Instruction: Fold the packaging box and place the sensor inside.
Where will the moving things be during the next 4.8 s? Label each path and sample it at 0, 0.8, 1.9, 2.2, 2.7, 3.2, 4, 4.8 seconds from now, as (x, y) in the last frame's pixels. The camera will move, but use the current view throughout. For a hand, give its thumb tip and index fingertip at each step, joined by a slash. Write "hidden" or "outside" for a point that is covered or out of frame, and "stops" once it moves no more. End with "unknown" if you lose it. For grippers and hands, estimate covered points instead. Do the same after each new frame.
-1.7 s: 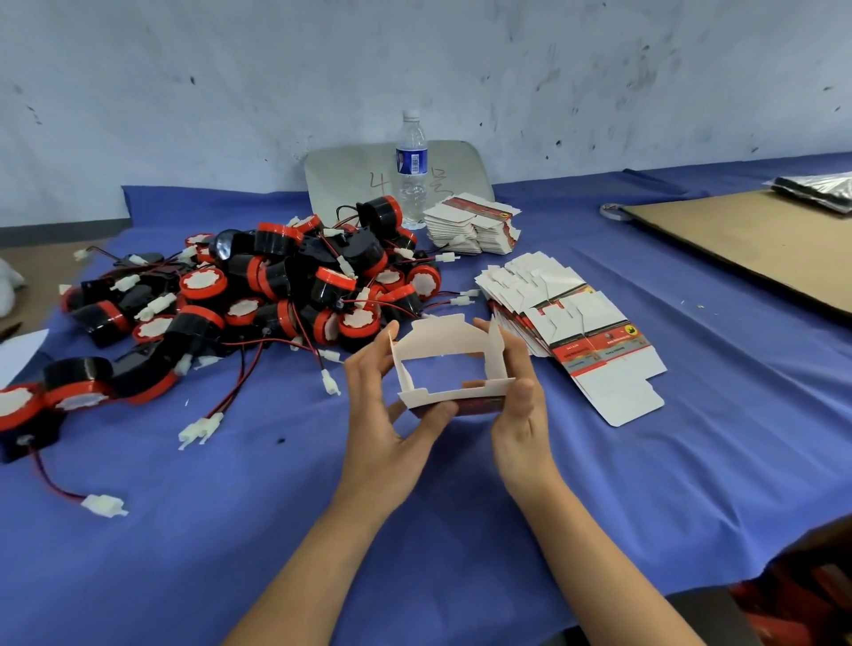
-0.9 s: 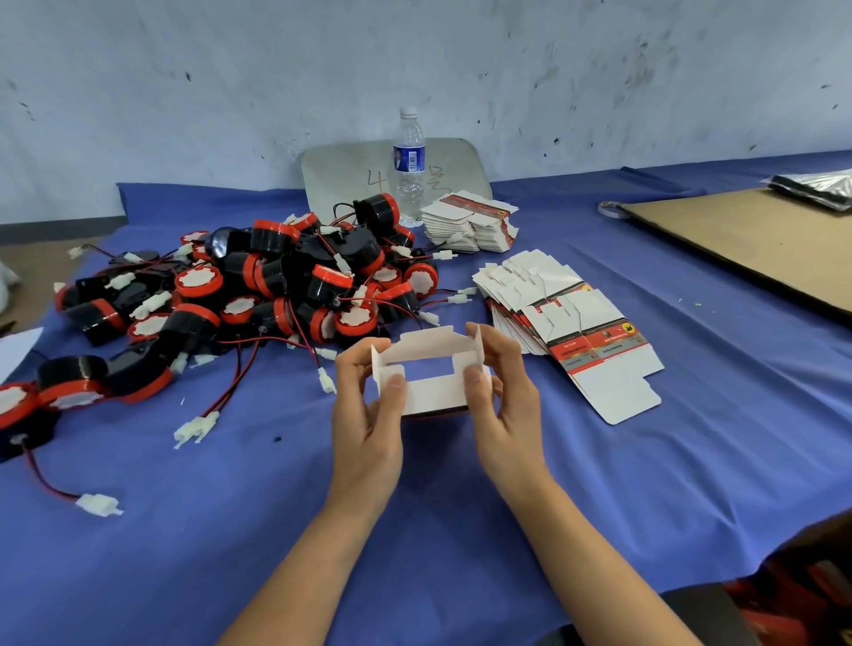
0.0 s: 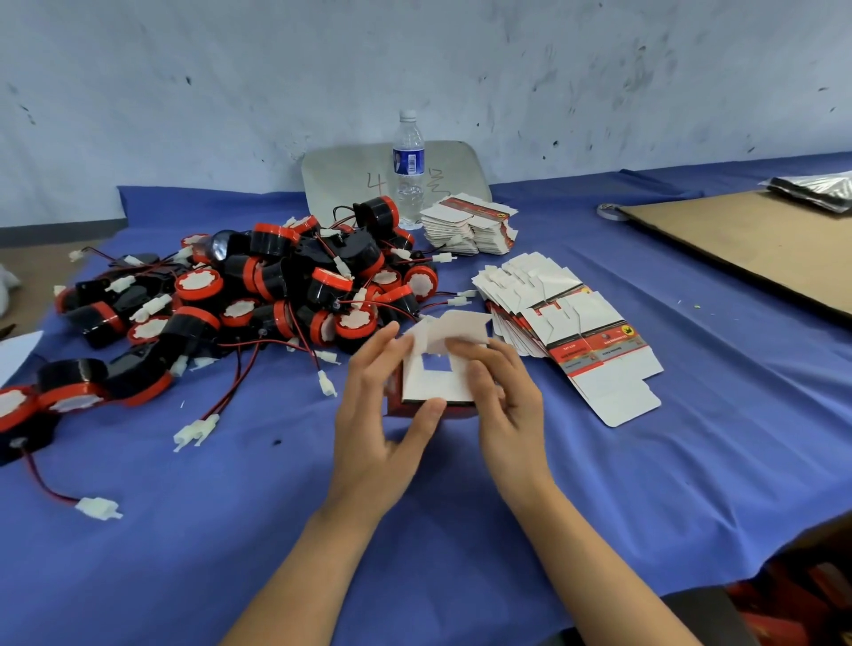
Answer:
red and white packaging box: (439, 370) (433, 375) (432, 383) (438, 381) (443, 383) (436, 383) (433, 353) (414, 392)
red and black wired sensor: (273, 321) (273, 321) (273, 321) (273, 321) (273, 321) (273, 321) (273, 321) (292, 327)
left hand: (435, 390)/(409, 327) (412, 374)/(420, 334) (450, 410)/(414, 326) (482, 421)/(391, 314) (472, 422)/(416, 330) (468, 418)/(408, 326) (421, 403)/(396, 330) (357, 363)/(354, 382)
right hand: (472, 362)/(447, 345) (459, 364)/(459, 320) (426, 392)/(439, 339) (441, 375)/(448, 344) (441, 373)/(447, 344) (448, 370)/(439, 343) (420, 403)/(442, 333) (395, 412)/(420, 382)

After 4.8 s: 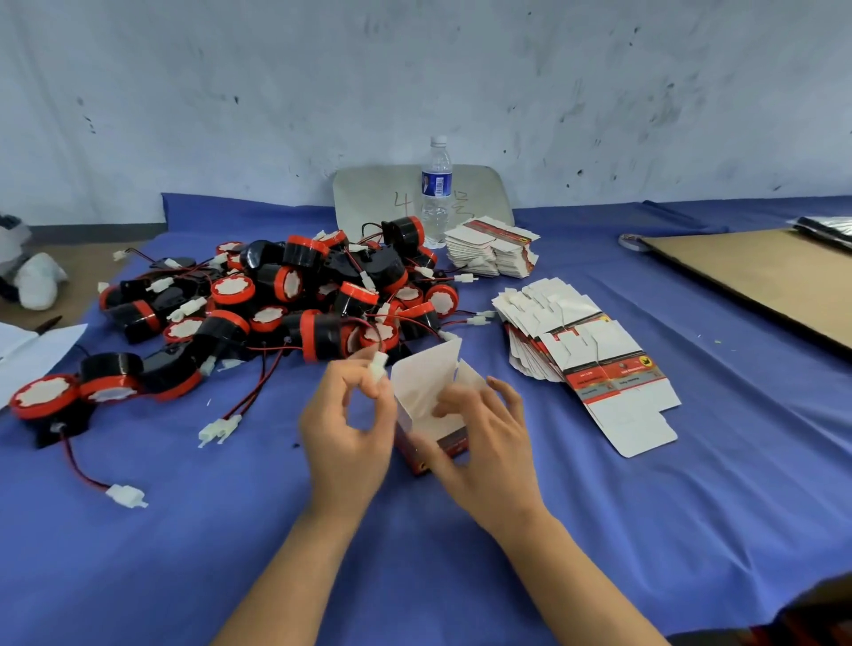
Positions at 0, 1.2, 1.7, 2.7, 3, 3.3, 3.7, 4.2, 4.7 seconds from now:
red and white packaging box: (433, 406) (479, 397) (421, 394) (421, 394) (421, 394) (421, 394) (429, 400) (428, 393) (438, 399)
red and black wired sensor: (324, 336) (440, 445) (440, 430) (417, 401) (418, 407) (416, 413) (420, 409) (428, 407) (440, 404)
left hand: (381, 374)/(378, 392) (497, 456)/(443, 419) (488, 463)/(462, 402) (441, 412)/(407, 369) (437, 411)/(404, 383) (422, 411)/(407, 371) (424, 419)/(413, 363) (419, 423)/(422, 369) (461, 431)/(436, 364)
right hand: (413, 424)/(438, 397) (497, 373)/(485, 378) (515, 396)/(500, 365) (482, 392)/(472, 359) (480, 392)/(486, 373) (455, 406)/(445, 393) (478, 408)/(466, 387) (463, 413)/(465, 392) (477, 389)/(470, 399)

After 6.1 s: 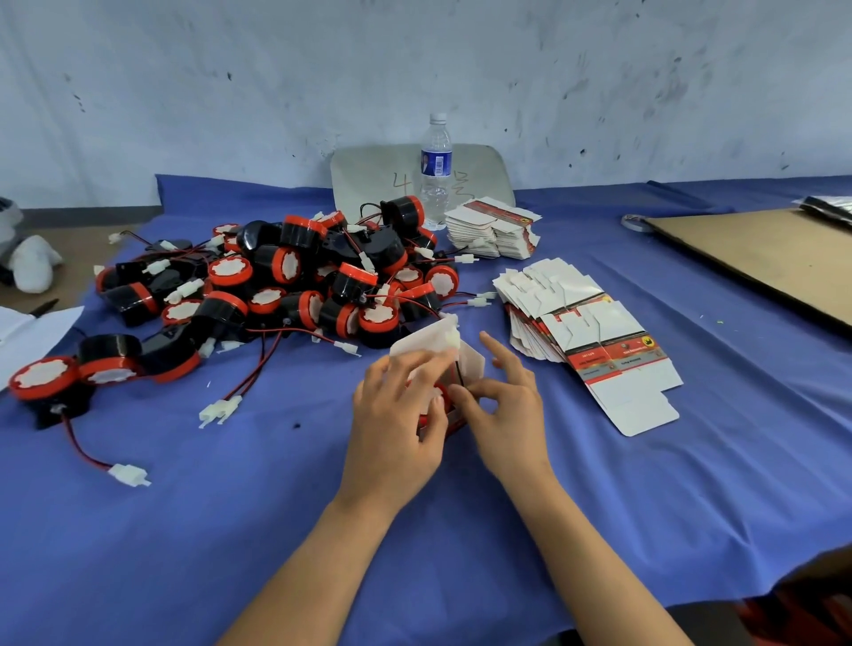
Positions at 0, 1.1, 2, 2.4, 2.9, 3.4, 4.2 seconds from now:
red and white packaging box: (439, 377) (438, 388) (439, 386) (437, 376) (433, 384) (434, 387) (451, 399)
left hand: (437, 396)/(451, 353) (423, 398)/(449, 364) (416, 384)/(418, 325) (436, 396)/(468, 380) (429, 398)/(461, 387) (439, 390)/(459, 386) (446, 403)/(460, 382)
right hand: (449, 385)/(445, 395) (454, 355)/(460, 350) (448, 398)/(454, 396) (457, 394)/(459, 399) (470, 390)/(451, 379) (472, 380)/(464, 395) (443, 357)/(437, 346)

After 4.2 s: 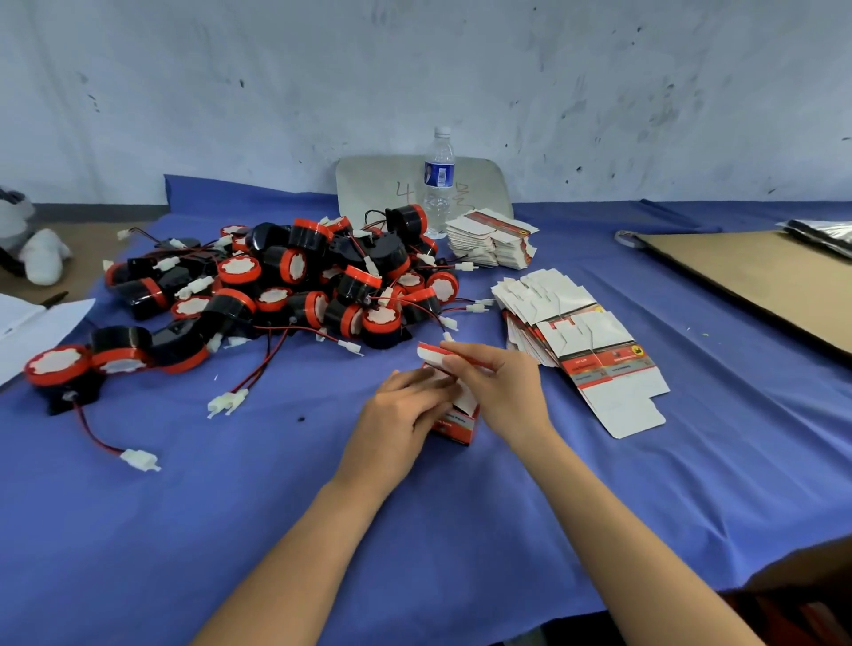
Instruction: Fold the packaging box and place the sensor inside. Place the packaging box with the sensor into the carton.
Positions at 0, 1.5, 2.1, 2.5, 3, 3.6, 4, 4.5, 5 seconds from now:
red and white packaging box: (450, 397) (437, 403) (442, 399) (523, 368) outside hidden hidden hidden hidden
red and white packaging box: (606, 365) (606, 365) (606, 365) (606, 365) (606, 365) (604, 362) (651, 319) (418, 355) (415, 352)
left hand: (445, 401)/(459, 381) (416, 386)/(425, 383) (412, 392)/(426, 390) (401, 397)/(415, 384) (382, 392)/(405, 395) (390, 392)/(411, 397) (395, 392)/(416, 392) (375, 368)/(356, 321) (380, 385)/(387, 328)
right hand: (444, 357)/(438, 346) (448, 417)/(419, 375) (450, 422)/(426, 380) (532, 380)/(545, 349) outside (570, 383)/(594, 364) (680, 354)/(676, 334) (474, 348)/(465, 326) (480, 359)/(461, 327)

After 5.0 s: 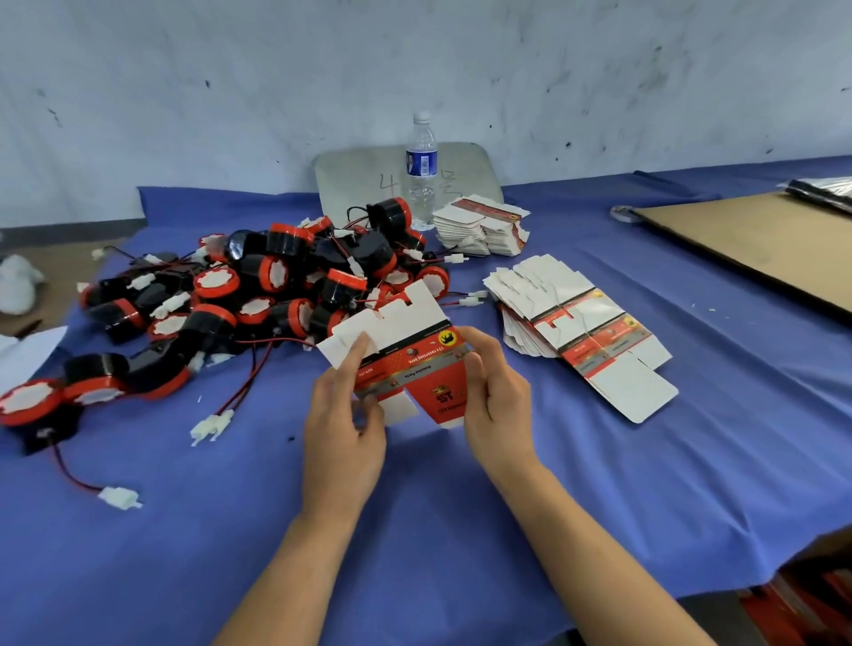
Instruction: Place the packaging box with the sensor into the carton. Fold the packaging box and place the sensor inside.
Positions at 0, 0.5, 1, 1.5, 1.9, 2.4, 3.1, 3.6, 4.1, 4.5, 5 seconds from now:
red and white packaging box: (403, 360) (382, 389) (416, 385) (434, 372) (429, 369) (405, 387) (380, 399) (414, 401) (426, 383) (415, 398) (411, 393)
left hand: (370, 395)/(371, 337) (411, 390)/(360, 335) (408, 388)/(358, 329) (425, 403)/(368, 322) (424, 407)/(375, 325) (380, 392)/(369, 349) (352, 370)/(329, 318) (394, 386)/(376, 325) (418, 396)/(422, 359) (449, 424)/(428, 370) (444, 424)/(371, 354)
right hand: (474, 361)/(451, 328) (412, 379)/(411, 334) (416, 382)/(441, 314) (474, 346)/(461, 302) (486, 357)/(458, 324) (445, 371)/(452, 336) (404, 391)/(402, 350) (422, 375)/(404, 364) (443, 362)/(425, 354) (442, 383)/(402, 366) (409, 386)/(412, 349)

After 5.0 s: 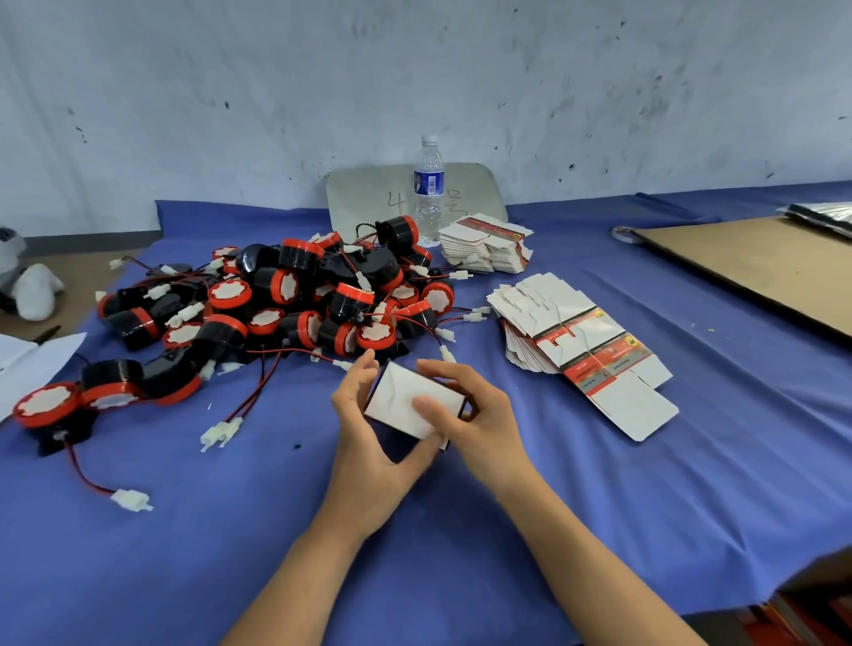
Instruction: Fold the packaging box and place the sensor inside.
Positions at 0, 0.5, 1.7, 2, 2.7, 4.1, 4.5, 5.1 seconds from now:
red and white packaging box: (415, 404) (418, 399) (412, 389) (434, 366) (414, 404) (456, 398) stops
red and black wired sensor: (300, 330) (300, 330) (300, 330) (300, 330) (299, 333) (395, 401) (442, 414) (442, 394)
red and black wired sensor: (265, 325) (265, 325) (265, 325) (265, 325) (263, 350) (258, 361) stops
left hand: (446, 435)/(377, 365) (431, 445)/(383, 356) (433, 430)/(365, 335) (286, 421)/(230, 388) (290, 420)/(282, 421) (439, 420)/(386, 356) (482, 454)/(505, 424) (461, 431)/(403, 341)
right hand: (413, 397)/(418, 362) (412, 395)/(415, 362) (435, 381)/(434, 338) (416, 418)/(422, 363) (409, 402)/(419, 407) (469, 357)/(444, 371) (495, 357)/(476, 364) (449, 384)/(480, 352)

